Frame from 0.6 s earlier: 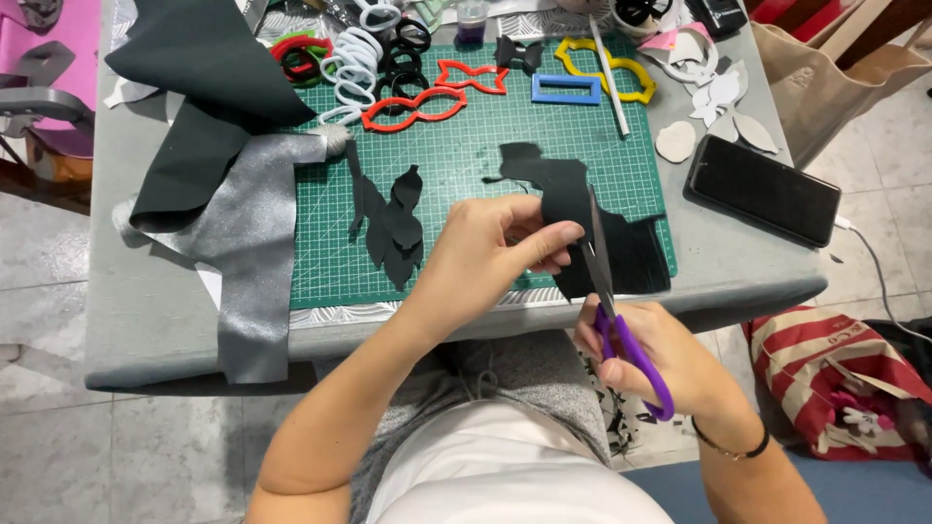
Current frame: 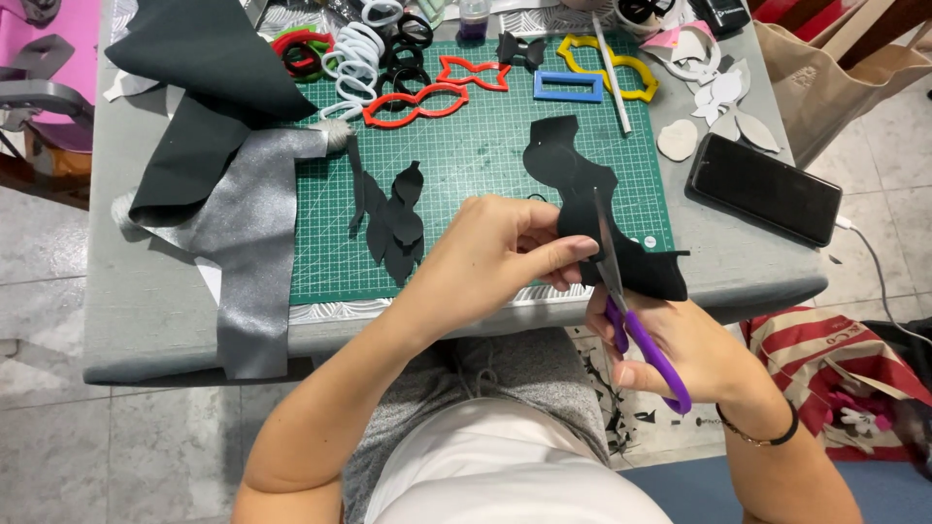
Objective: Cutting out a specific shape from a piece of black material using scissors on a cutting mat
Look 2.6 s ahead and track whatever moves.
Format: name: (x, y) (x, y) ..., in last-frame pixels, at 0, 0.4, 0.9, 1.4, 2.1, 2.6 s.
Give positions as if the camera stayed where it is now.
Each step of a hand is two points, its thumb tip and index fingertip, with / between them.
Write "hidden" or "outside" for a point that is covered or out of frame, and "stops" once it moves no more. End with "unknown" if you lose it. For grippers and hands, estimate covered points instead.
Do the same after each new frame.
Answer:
left hand: (584, 248)/(582, 258) (585, 250)/(586, 256) (593, 250)/(578, 273) (590, 251)/(563, 283) (581, 241)/(569, 272) (579, 246)/(563, 281)
right hand: (601, 379)/(609, 347) (599, 379)/(618, 353) (594, 382)/(585, 356) (600, 379)/(561, 347) (580, 376)/(569, 358) (587, 375)/(572, 354)

